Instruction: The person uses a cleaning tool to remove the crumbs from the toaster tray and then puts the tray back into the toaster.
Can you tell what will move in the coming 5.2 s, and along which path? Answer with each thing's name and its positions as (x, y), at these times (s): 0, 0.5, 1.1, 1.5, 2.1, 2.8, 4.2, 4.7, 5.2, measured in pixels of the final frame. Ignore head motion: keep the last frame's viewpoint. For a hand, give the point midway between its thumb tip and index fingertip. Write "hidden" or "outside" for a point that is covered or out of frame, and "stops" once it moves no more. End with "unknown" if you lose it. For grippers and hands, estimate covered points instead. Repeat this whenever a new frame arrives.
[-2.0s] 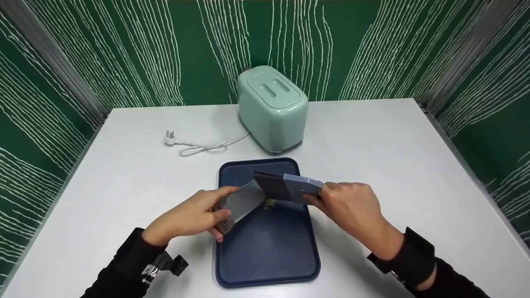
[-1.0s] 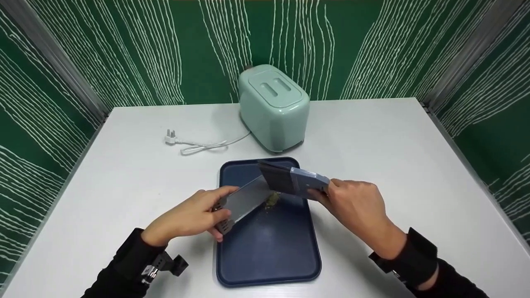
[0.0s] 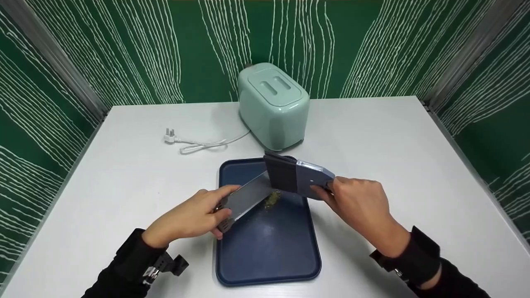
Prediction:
blue hand brush with black bristles: (306, 179) (308, 181) (307, 177) (305, 183) (313, 174) (307, 180) (296, 191) (297, 188) (300, 184)
right hand: (339, 193) (339, 196) (340, 193) (338, 197) (345, 191) (339, 196) (328, 208) (328, 205) (330, 202)

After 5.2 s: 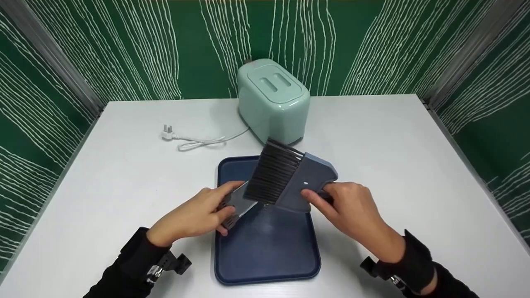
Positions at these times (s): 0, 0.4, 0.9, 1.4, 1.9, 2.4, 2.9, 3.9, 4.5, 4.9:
metal toaster crumb tray: (241, 199) (242, 207) (246, 195) (237, 198) (240, 197) (250, 188) (249, 191) (249, 192) (246, 193) (244, 188)
blue hand brush with black bristles: (300, 182) (288, 183) (302, 178) (289, 197) (290, 194) (288, 201) (288, 202) (289, 208) (297, 198) (310, 181)
right hand: (331, 201) (319, 202) (333, 195) (322, 212) (315, 204) (308, 206) (316, 206) (313, 198) (333, 192) (340, 186)

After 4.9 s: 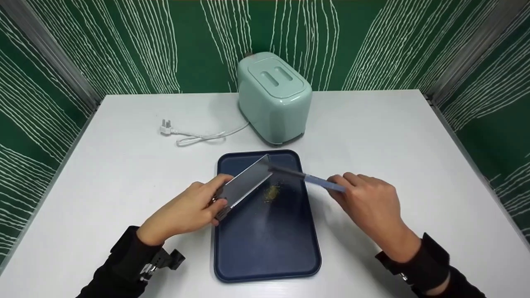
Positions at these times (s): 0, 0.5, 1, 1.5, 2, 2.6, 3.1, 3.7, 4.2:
metal toaster crumb tray: (243, 185) (246, 185) (247, 185) (244, 179) (245, 169) (256, 162) (256, 161) (264, 163) (261, 163)
blue hand brush with black bristles: (311, 179) (314, 175) (314, 177) (319, 175) (310, 190) (309, 190) (313, 188) (309, 195) (312, 195)
left hand: (243, 192) (246, 193) (247, 193) (240, 187) (239, 179) (242, 177) (234, 177) stops
right hand: (341, 184) (339, 187) (342, 192) (348, 196) (339, 203) (336, 203) (341, 202) (337, 208) (340, 208)

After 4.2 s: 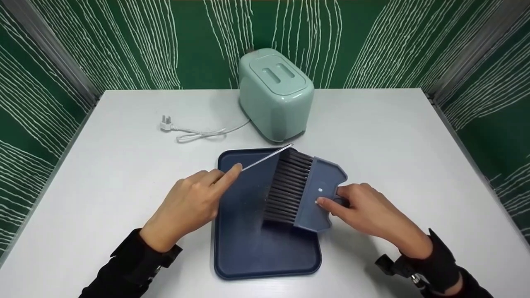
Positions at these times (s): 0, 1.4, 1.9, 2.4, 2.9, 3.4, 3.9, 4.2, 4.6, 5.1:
metal toaster crumb tray: (263, 160) (269, 172) (267, 168) (260, 157) (261, 159) (261, 159) (260, 159) (259, 158) (262, 162) (254, 157)
blue hand brush with black bristles: (313, 193) (303, 207) (307, 207) (316, 183) (313, 191) (316, 183) (313, 191) (316, 186) (313, 184) (310, 196)
right hand: (342, 206) (336, 215) (340, 215) (345, 199) (342, 204) (345, 199) (343, 204) (344, 203) (342, 201) (340, 209)

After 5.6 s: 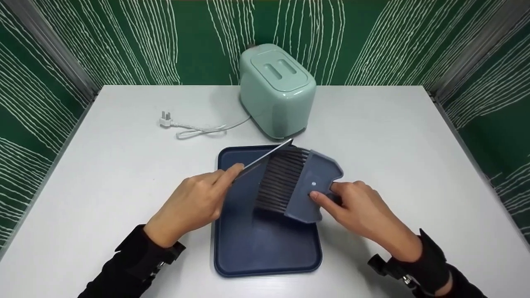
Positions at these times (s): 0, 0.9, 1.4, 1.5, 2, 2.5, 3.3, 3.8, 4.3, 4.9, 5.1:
metal toaster crumb tray: (263, 158) (263, 156) (267, 162) (267, 161) (253, 156) (251, 160) (251, 160) (253, 160) (253, 158) stops
blue hand brush with black bristles: (306, 185) (310, 192) (313, 189) (312, 191) (319, 186) (331, 173) (376, 140) (385, 141) stops
left hand: (240, 175) (236, 174) (239, 176) (239, 176) (242, 173) (246, 175) (247, 173) (249, 172) (250, 170) (253, 168) (254, 167)
right hand: (336, 202) (339, 206) (341, 203) (340, 205) (347, 202) (356, 187) (394, 156) (403, 154) (406, 154) stops

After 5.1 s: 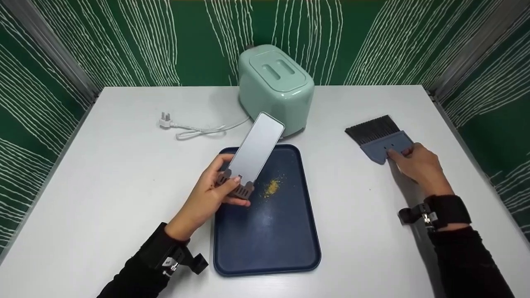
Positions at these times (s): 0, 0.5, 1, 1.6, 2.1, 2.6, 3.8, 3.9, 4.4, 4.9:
metal toaster crumb tray: (253, 154) (262, 148) (277, 145) (297, 140) (296, 143) (320, 139) (317, 159) (316, 159) (310, 155) (308, 150)
left hand: (253, 167) (264, 159) (284, 159) (307, 156) (308, 157) (296, 169) (288, 108) (292, 104) (305, 93) (303, 90)
right hand: (409, 152) (407, 143) (354, 144) (305, 161) (307, 157) (333, 156) (335, 171) (333, 171) (329, 166) (327, 161)

